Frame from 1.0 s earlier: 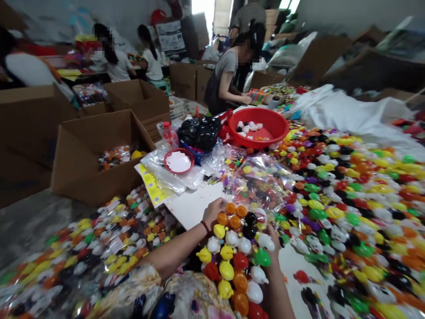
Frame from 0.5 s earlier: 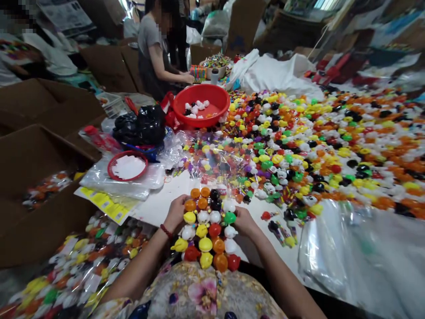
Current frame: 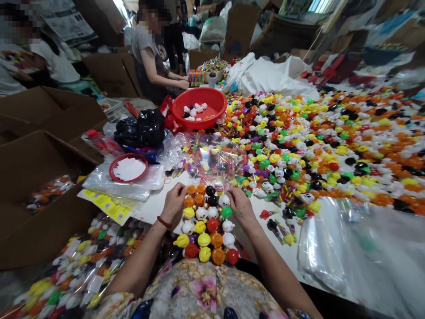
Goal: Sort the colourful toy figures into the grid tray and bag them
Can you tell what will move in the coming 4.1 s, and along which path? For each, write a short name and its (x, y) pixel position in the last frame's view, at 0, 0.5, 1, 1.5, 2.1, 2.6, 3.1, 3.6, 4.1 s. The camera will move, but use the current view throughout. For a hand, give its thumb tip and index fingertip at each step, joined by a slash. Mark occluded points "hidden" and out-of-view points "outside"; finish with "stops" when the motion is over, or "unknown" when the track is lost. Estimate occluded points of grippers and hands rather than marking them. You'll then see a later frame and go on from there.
grid tray filled with colourful toy figures: (207, 225) (207, 225) (207, 225) (207, 225) (207, 225) (207, 225) (216, 215) (218, 215) (219, 213)
clear plastic bag: (214, 165) (213, 163) (212, 157) (210, 160) (213, 170) (215, 174) (213, 178) stops
left hand: (187, 187)/(186, 192) (186, 193)/(184, 199) (187, 188)/(184, 195) (182, 199)/(181, 207) (182, 222)/(180, 230) (183, 235)/(182, 245) (191, 231)/(187, 224) (190, 228)/(191, 224) (194, 225)/(192, 223)
right hand: (228, 193)/(224, 194) (232, 200)/(229, 202) (224, 185)/(224, 192) (230, 199)/(226, 202) (237, 219)/(231, 219) (243, 234)/(241, 240) (242, 232)/(241, 239) (242, 237)/(238, 240) (241, 238)/(237, 241)

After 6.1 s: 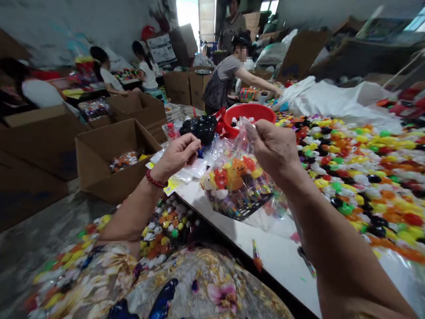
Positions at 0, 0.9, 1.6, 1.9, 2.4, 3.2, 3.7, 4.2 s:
grid tray filled with colourful toy figures: (236, 184) (237, 192) (231, 191) (215, 197) (219, 198) (216, 201) (219, 195) (238, 190)
clear plastic bag: (239, 175) (237, 194) (232, 193) (216, 202) (213, 204) (211, 206) (215, 197) (236, 191)
small white paper label: hidden hidden (232, 271) (217, 217) hidden hidden hidden hidden
left hand: (200, 141)/(196, 151) (182, 163)/(184, 158) (221, 242)/(224, 243) (209, 223)/(216, 220) (186, 203)/(186, 207) (192, 200)/(190, 207) (201, 193)/(195, 196) (222, 197)/(223, 200)
right hand: (246, 124)/(253, 144) (257, 169)/(253, 179) (245, 176)/(246, 189) (223, 196)/(223, 208) (204, 232)/(204, 240) (196, 240)/(193, 244) (204, 218)/(200, 207) (228, 210)/(225, 203)

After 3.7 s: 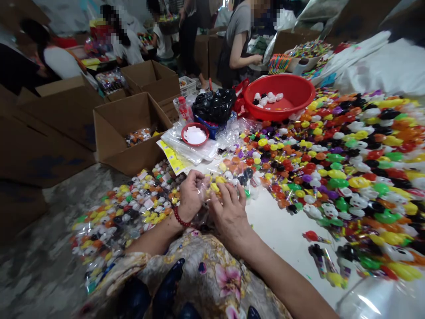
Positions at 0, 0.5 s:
grid tray filled with colourful toy figures: (228, 183) (252, 179)
clear plastic bag: (224, 184) (249, 181)
left hand: (209, 178)/(203, 180) (232, 186)/(233, 189)
right hand: (211, 204)/(207, 192) (237, 200)/(235, 192)

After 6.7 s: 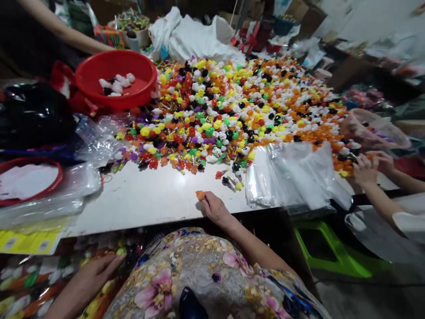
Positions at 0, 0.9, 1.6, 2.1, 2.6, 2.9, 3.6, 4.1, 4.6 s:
orange toy figure: (201, 196) (215, 190) (214, 192) (213, 194) (213, 193) (212, 194) (220, 182) (216, 188) (214, 197)
yellow toy figure: hidden hidden hidden hidden hidden hidden (203, 162) (209, 182) (209, 191)
left hand: (129, 255)/(121, 274) (207, 165)/(209, 167) (217, 168)/(221, 166) (200, 146)/(202, 140) (198, 138)/(199, 141) (202, 131)/(208, 124) (206, 159)/(202, 158) (213, 180)/(212, 179) (216, 187)/(209, 192)
right hand: (202, 200)/(197, 198) (214, 193)/(213, 184) (212, 195)/(213, 185) (214, 195)/(212, 186) (213, 196)/(212, 186) (214, 195)/(211, 187) (219, 186)/(216, 178) (217, 192)/(211, 181) (214, 198)/(215, 199)

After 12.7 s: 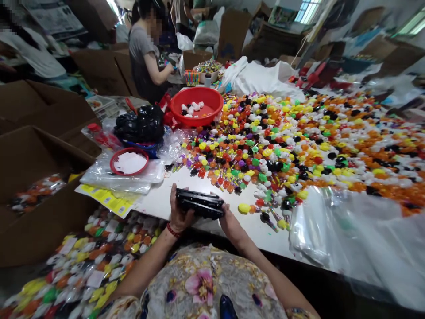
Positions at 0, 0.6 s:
stack of black grid trays: (199, 203) (217, 200)
right hand: (221, 204)/(208, 194) (224, 200)/(222, 189)

